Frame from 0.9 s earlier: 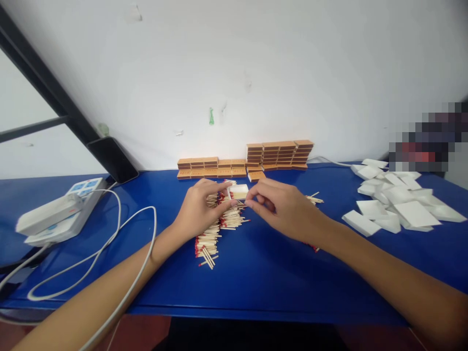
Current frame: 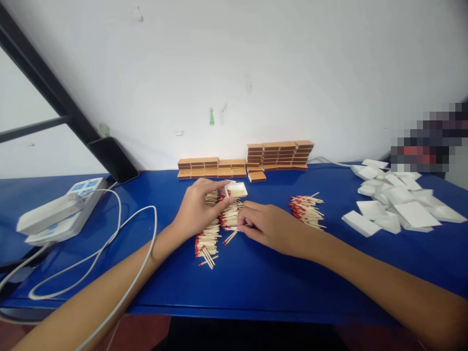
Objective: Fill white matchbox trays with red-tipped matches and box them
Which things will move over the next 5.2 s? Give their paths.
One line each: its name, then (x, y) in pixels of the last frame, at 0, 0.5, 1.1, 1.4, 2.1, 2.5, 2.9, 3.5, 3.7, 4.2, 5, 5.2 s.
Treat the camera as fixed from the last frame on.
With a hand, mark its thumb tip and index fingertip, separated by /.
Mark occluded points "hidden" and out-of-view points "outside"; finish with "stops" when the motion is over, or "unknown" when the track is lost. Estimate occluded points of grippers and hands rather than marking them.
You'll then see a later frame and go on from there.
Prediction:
white matchbox tray: (236, 190) (237, 191) (237, 192) (238, 193) (238, 194) (239, 194) (238, 195) (248, 202) (248, 202) (247, 202) (240, 193) (239, 192)
small bunch of red-tipped matches: (232, 236) (231, 237) (233, 238) (233, 240) (232, 244) (234, 244) (244, 209) (247, 198) (247, 199) (247, 200) hidden hidden
left hand: (235, 199)/(233, 184) (234, 200)/(234, 184) (235, 201)/(234, 184) (236, 202)/(234, 185) (236, 203)/(236, 184) (236, 203)/(235, 185) (236, 203)/(234, 185) (244, 212)/(244, 193) (244, 212)/(245, 193) (244, 213)/(245, 194) (237, 202)/(236, 185) (236, 201)/(235, 184)
right hand: (242, 226)/(245, 231) (242, 233)/(244, 238) (239, 238)/(238, 239) (238, 237)/(242, 242) (233, 245)/(236, 243) (236, 241)/(239, 242) (247, 208)/(252, 210) (251, 195)/(254, 197) (250, 197)/(253, 199) (251, 198)/(253, 200) (247, 231)/(254, 231) (243, 225)/(247, 228)

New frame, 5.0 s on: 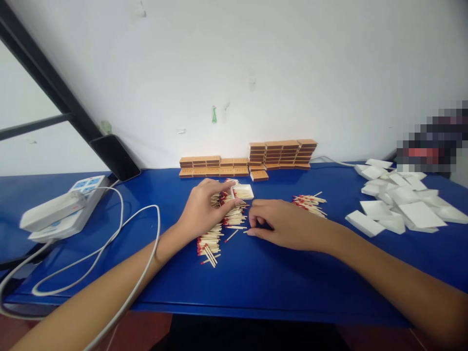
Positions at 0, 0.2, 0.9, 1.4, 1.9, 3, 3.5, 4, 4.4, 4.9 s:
white matchbox tray: (243, 192) (241, 190) (240, 190) (238, 187) (240, 194) (235, 185) stops
small bunch of red-tipped matches: hidden hidden (236, 231) (235, 229) (244, 202) hidden hidden hidden hidden hidden
small bunch of red-tipped matches: hidden hidden hidden hidden hidden hidden hidden (232, 226) (232, 229) (245, 199)
left hand: (240, 201)/(238, 184) (238, 199)/(237, 183) (237, 197)/(236, 183) (235, 196)/(233, 182) (237, 202)/(237, 185) (236, 192)/(233, 182) stops
right hand: (249, 229)/(256, 230) (246, 224)/(249, 226) (241, 229)/(244, 232) (241, 227)/(245, 229) (249, 202)/(253, 205) (251, 211)/(253, 214) (244, 224)/(247, 229) (243, 225)/(246, 230) (240, 226)/(244, 231) (251, 197)/(255, 201)

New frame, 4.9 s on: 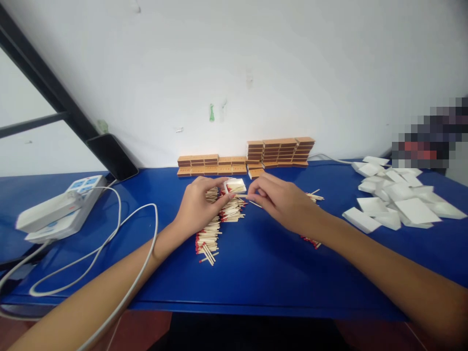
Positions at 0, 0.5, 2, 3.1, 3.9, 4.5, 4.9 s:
white matchbox tray: (235, 186) (246, 196) (236, 185) (236, 187) stops
left hand: (233, 194)/(232, 181) (242, 206)/(241, 188) (233, 193)/(231, 181) (234, 194)/(233, 181) stops
right hand: (249, 196)/(253, 199) (253, 190)/(256, 193) (238, 223)/(238, 225) (239, 223)/(242, 229) (241, 227)/(243, 230) (243, 227)/(247, 232) (244, 230)/(247, 232)

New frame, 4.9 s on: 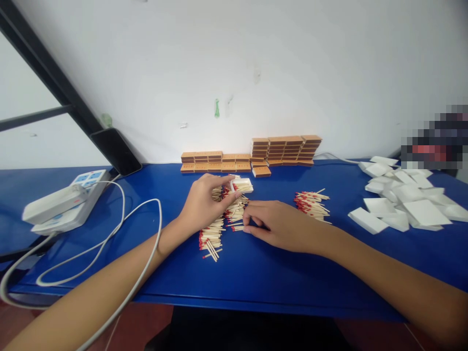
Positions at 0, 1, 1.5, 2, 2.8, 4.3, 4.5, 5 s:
white matchbox tray: (242, 186) (243, 187) (252, 196) (241, 183) (243, 187) (243, 188) (243, 187) (252, 196)
small bunch of red-tipped matches: (238, 228) (251, 196) (251, 191) hidden hidden hidden hidden hidden
small bunch of red-tipped matches: hidden hidden hidden (234, 224) (235, 225) (237, 231) (238, 226) (251, 190)
left hand: (241, 193)/(238, 178) (242, 195)/(239, 178) (248, 204)/(249, 187) (239, 191)/(237, 178) (241, 194)/(239, 179) (241, 195)/(238, 179) (240, 195)/(237, 179) (248, 204)/(248, 187)
right hand: (248, 227)/(251, 229) (258, 194)/(261, 200) (258, 190)/(260, 194) (244, 221)/(245, 226) (245, 221)/(248, 227) (238, 229)/(245, 231) (242, 224)/(246, 227) (258, 190)/(260, 192)

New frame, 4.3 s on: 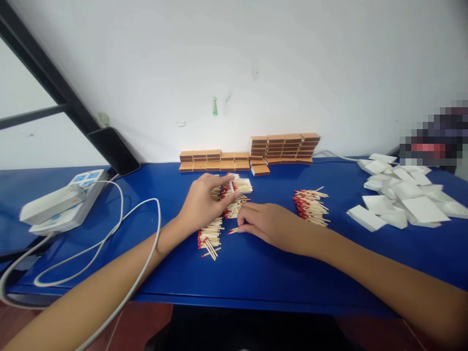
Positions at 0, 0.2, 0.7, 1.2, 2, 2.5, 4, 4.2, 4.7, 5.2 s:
white matchbox tray: (241, 186) (241, 186) (250, 195) (248, 190) (248, 192) (239, 181) (241, 186) (240, 187) (245, 190) (242, 185)
small bunch of red-tipped matches: (235, 230) (237, 225) (250, 189) hidden hidden hidden hidden hidden hidden hidden
small bunch of red-tipped matches: hidden hidden hidden hidden hidden (233, 222) (235, 225) (236, 224) (247, 188) hidden
left hand: (239, 194)/(236, 178) (239, 194)/(236, 178) (247, 203)/(246, 185) (246, 198)/(243, 179) (246, 199)/(242, 182) (237, 189)/(235, 176) (240, 193)/(237, 177) (240, 193)/(236, 178) (243, 198)/(241, 180) (241, 192)/(237, 178)
right hand: (237, 228)/(243, 230) (240, 223)/(245, 226) (256, 188)/(259, 191) (261, 183)/(264, 186) (257, 189)/(259, 191) (242, 220)/(240, 224) (244, 224)/(248, 228) (245, 219)/(250, 224) (259, 188)/(262, 191) (256, 192)/(257, 196)

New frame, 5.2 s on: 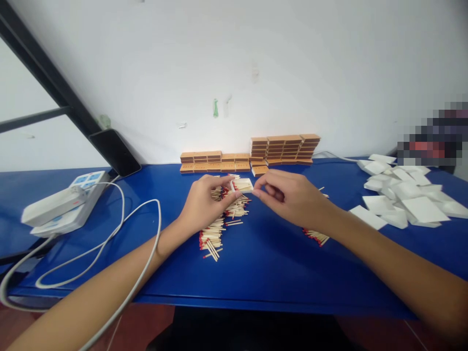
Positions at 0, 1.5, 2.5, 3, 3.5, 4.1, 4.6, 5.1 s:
small bunch of red-tipped matches: hidden (235, 224) (234, 227) (246, 237) (246, 237) (236, 225) (246, 236) (247, 221)
right hand: (256, 193)/(258, 197) (244, 208)/(243, 211) (242, 223)/(245, 227) (243, 225)/(246, 221) (243, 221)/(243, 224) (242, 221)/(246, 226) (249, 233)/(253, 232) (254, 218)/(257, 224)

